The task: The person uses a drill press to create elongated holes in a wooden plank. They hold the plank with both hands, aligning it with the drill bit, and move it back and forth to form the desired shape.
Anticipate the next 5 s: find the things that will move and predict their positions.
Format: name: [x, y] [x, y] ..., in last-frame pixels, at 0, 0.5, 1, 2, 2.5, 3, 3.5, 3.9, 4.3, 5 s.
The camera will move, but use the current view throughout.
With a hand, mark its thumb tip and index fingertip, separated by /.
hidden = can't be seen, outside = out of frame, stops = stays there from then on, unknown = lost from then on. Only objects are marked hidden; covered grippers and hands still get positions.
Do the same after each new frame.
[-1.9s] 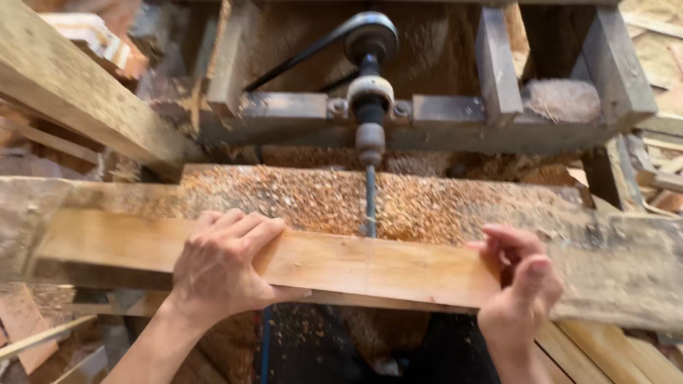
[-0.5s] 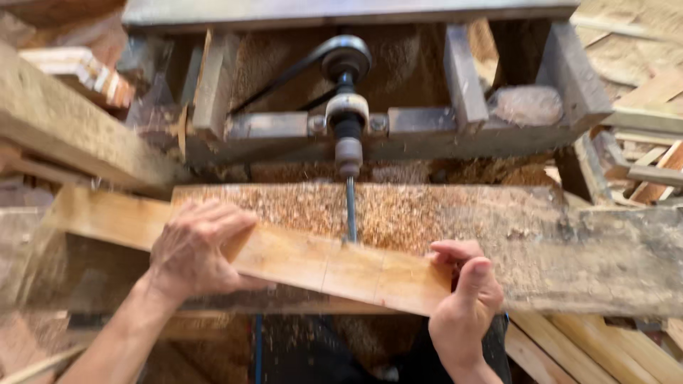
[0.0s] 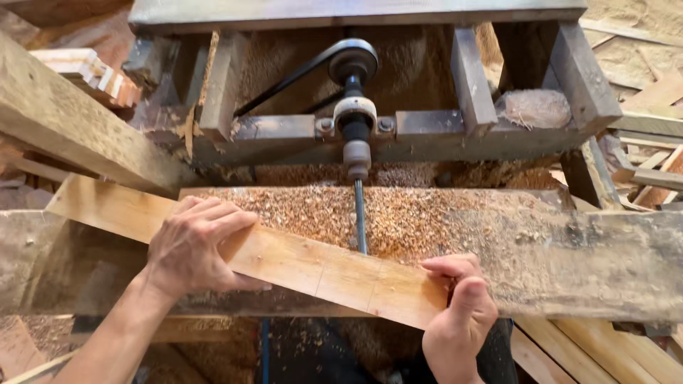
light wooden plank with slots: [251, 252] [232, 254] [240, 246] [208, 312] [198, 312] [222, 298] [217, 300] [217, 301] [249, 290] [265, 277]
left hand: [271, 290]/[252, 226] [262, 289]/[246, 223] [262, 281]/[246, 218] [282, 329]/[232, 278] [283, 330]/[236, 277] [286, 328]/[239, 270] [299, 316]/[248, 258] [292, 324]/[247, 272] [315, 316]/[267, 264] [323, 304]/[276, 257]
right hand: [478, 278]/[429, 267] [459, 283]/[416, 270] [454, 270]/[419, 266] [456, 222]/[424, 223] [451, 223]/[425, 226] [472, 231]/[435, 231] [480, 220]/[438, 217] [483, 232]/[440, 230] [508, 228]/[460, 224] [524, 229]/[475, 219]

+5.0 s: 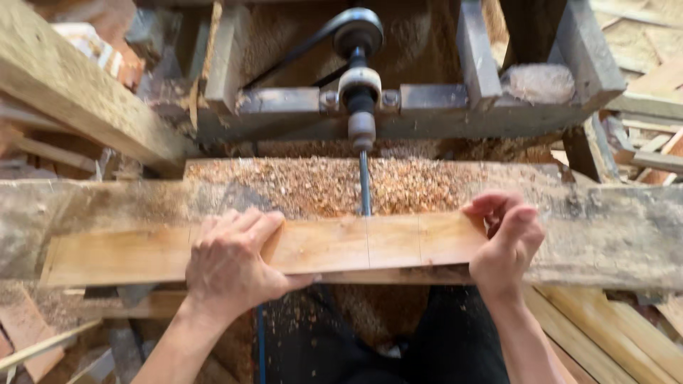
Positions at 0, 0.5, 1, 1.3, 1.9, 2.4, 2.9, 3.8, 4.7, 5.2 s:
light wooden plank with slots: [267, 249] [232, 267] [232, 265] [224, 273] [217, 238] [267, 231] [215, 256] [274, 226] [230, 242] [241, 238]
left hand: [324, 276]/[277, 230] [317, 283]/[264, 236] [307, 288]/[260, 240] [300, 291]/[252, 245] [282, 272]/[245, 217] [318, 268]/[279, 218] [282, 283]/[235, 237] [320, 256]/[285, 205] [294, 277]/[257, 221] [297, 271]/[258, 220]
right hand: [526, 201]/[476, 195] [503, 192]/[456, 194] [499, 192]/[448, 198] [499, 194]/[441, 200] [480, 219]/[434, 218] [531, 219]/[476, 221] [460, 202]/[421, 211] [519, 214]/[472, 218] [481, 205]/[438, 212] [486, 203]/[444, 211]

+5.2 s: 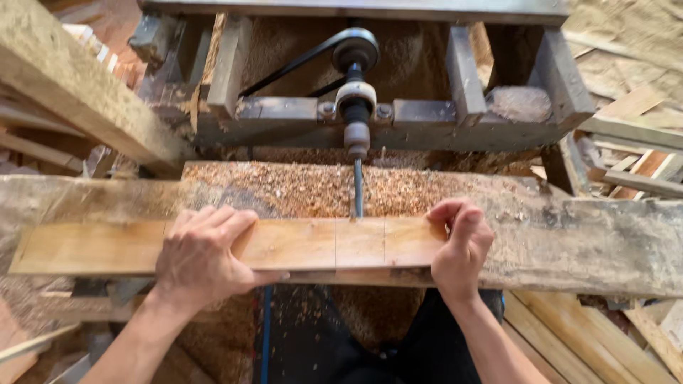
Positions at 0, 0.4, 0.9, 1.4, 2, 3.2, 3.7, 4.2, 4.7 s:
light wooden plank with slots: [233, 245] [217, 246] [252, 244] [246, 259] [245, 258] [343, 269] [378, 275] [361, 266] [358, 262]
left hand: [288, 280]/[250, 228] [265, 277]/[229, 223] [305, 278]/[269, 230] [293, 287]/[258, 242] [281, 277]/[260, 236] [288, 263]/[269, 248] [292, 277]/[275, 255] [270, 274]/[254, 244] [247, 268]/[223, 242]
right hand: [475, 216]/[435, 222] [440, 211]/[408, 221] [458, 207]/[450, 221] [413, 279]/[442, 253] [408, 283]/[441, 259] [469, 281]/[475, 246] [436, 285]/[441, 252] [424, 277]/[424, 245] [417, 276]/[426, 241]

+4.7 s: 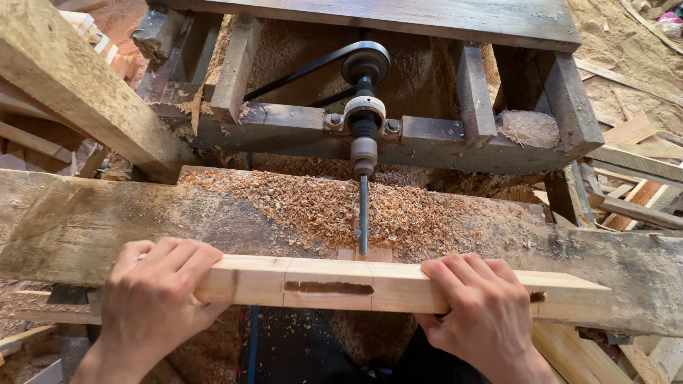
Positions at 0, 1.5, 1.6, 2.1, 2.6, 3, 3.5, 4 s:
light wooden plank with slots: [357, 285] [368, 263] [368, 261] [364, 258] [364, 252] [378, 294] [403, 287] [423, 273]
left hand: [239, 285]/[216, 256] [247, 282]/[215, 255] [249, 283]/[213, 262] [263, 283]/[220, 252] [251, 275]/[209, 255] [236, 290]/[232, 272] [250, 288]/[242, 261] [280, 288]/[257, 261]
right hand: [417, 303]/[428, 268] [400, 282]/[435, 251] [400, 280]/[433, 247] [390, 283]/[425, 251] [398, 283]/[429, 255] [436, 296]/[453, 285] [469, 293]/[485, 274] [464, 294]/[490, 263]

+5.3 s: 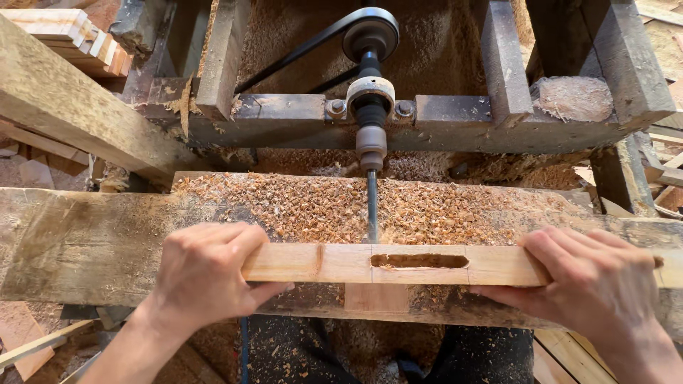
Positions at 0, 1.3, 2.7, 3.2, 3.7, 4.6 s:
light wooden plank with slots: [443, 265] [441, 312] [434, 283] [432, 273] [431, 264] [432, 262]
left hand: [285, 280]/[255, 258] [264, 302]/[259, 279] [272, 298]/[252, 266] [282, 306]/[253, 271] [278, 309]/[253, 271] [276, 276]/[245, 256]
right hand: [483, 288]/[529, 256] [486, 311]/[528, 292] [467, 299]/[508, 271] [455, 290]/[505, 258] [459, 283]/[506, 242] [458, 285]/[513, 264]

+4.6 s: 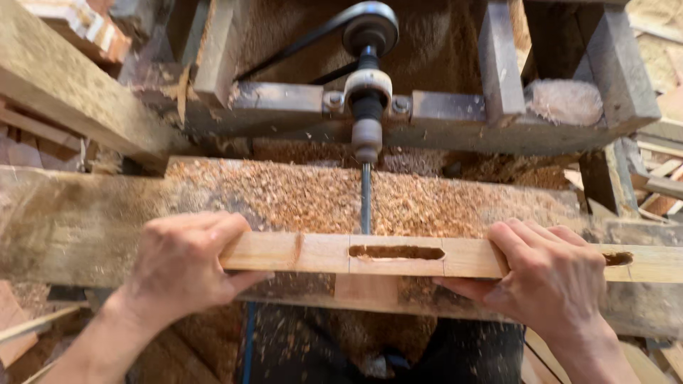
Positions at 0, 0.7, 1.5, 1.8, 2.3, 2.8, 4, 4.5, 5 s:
light wooden plank with slots: [422, 256] [420, 286] [416, 279] [414, 271] [412, 267] [411, 262] [413, 245] [412, 291] [407, 272]
left hand: [267, 265]/[237, 244] [263, 291]/[238, 260] [261, 297]/[233, 271] [268, 290]/[235, 262] [258, 286]/[231, 259] [262, 278]/[232, 254] [308, 267]/[265, 234] [262, 270]/[255, 260] [294, 283]/[252, 257]
right hand: [446, 280]/[500, 261] [453, 296]/[500, 270] [447, 289]/[490, 264] [443, 285]/[486, 254] [440, 285]/[488, 257] [437, 275]/[489, 253] [408, 274]/[457, 240] [422, 291]/[453, 269] [393, 286]/[438, 259]

